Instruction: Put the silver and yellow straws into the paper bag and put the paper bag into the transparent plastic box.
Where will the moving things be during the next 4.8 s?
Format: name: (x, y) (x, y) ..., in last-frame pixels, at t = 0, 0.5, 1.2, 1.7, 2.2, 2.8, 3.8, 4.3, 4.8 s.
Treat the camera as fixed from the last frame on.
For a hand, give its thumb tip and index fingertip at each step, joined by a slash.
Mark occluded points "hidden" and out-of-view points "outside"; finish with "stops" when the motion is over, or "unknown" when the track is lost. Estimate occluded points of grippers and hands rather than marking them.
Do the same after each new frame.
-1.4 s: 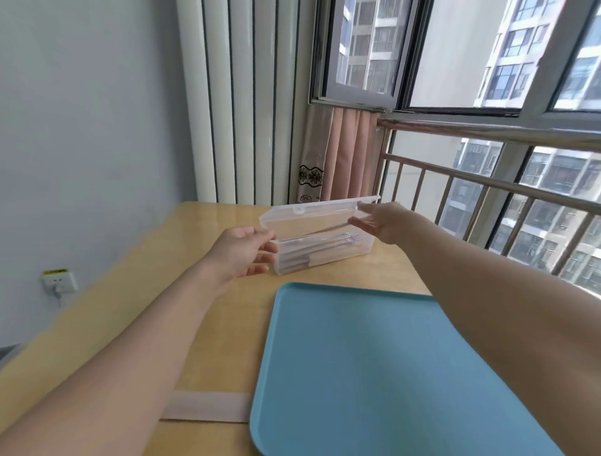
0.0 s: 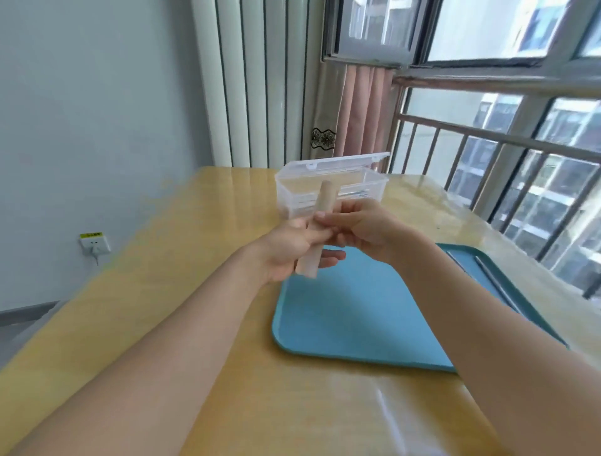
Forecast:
brown paper sleeve bag: (316, 230) (370, 261) (384, 261) (383, 262) (384, 266) (381, 262) (372, 258) stops
silver metal straw: (456, 261) (492, 288) (473, 220) (480, 213) (449, 222) (425, 229) (405, 220) (406, 225) (410, 226)
second silver metal straw: (497, 285) (497, 285) (497, 285) (497, 285) (497, 285) (497, 285) (497, 285) (496, 296) (468, 210)
left hand: (335, 230)/(342, 232) (385, 229)/(378, 246) (397, 237)/(415, 256) (398, 241)/(416, 249) (399, 248)/(414, 265) (396, 244)/(412, 259) (386, 233)/(402, 245) (388, 237)/(402, 250) (392, 239)/(405, 251)
right hand: (316, 218)/(320, 218) (450, 270)/(481, 269) (495, 199)/(489, 200) (521, 199)/(519, 196) (478, 198)/(487, 188) (462, 198)/(459, 193) (476, 278)/(508, 270) (465, 277)/(494, 273) (501, 192)/(502, 188)

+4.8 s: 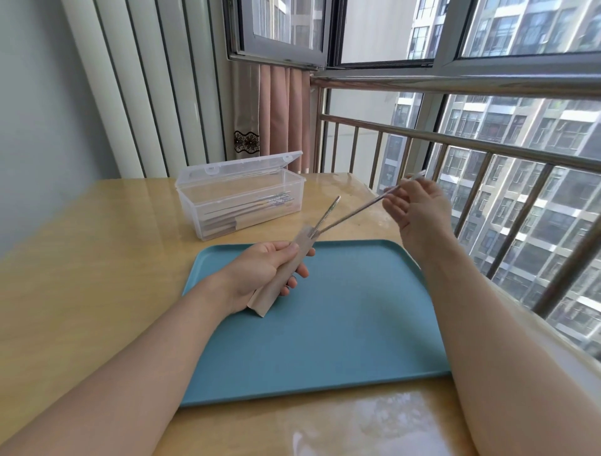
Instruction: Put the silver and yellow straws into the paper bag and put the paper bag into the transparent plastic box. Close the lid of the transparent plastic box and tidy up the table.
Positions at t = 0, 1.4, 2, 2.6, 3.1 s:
brown paper sleeve bag: (283, 271) (283, 270) (286, 268) (256, 182) (232, 213)
silver metal straw: (316, 228) (318, 226) (322, 227) (299, 168) (267, 204)
second silver metal straw: (370, 204) (321, 227) (325, 228) (298, 169) (268, 206)
left hand: (298, 243)/(314, 255) (296, 244)/(314, 254) (302, 245)/(315, 251) (186, 178)/(187, 177) (225, 217)/(164, 176)
right hand: (398, 183)/(399, 179) (335, 208)/(336, 189) (341, 205)/(334, 211) (323, 148)/(322, 154) (293, 175)/(307, 160)

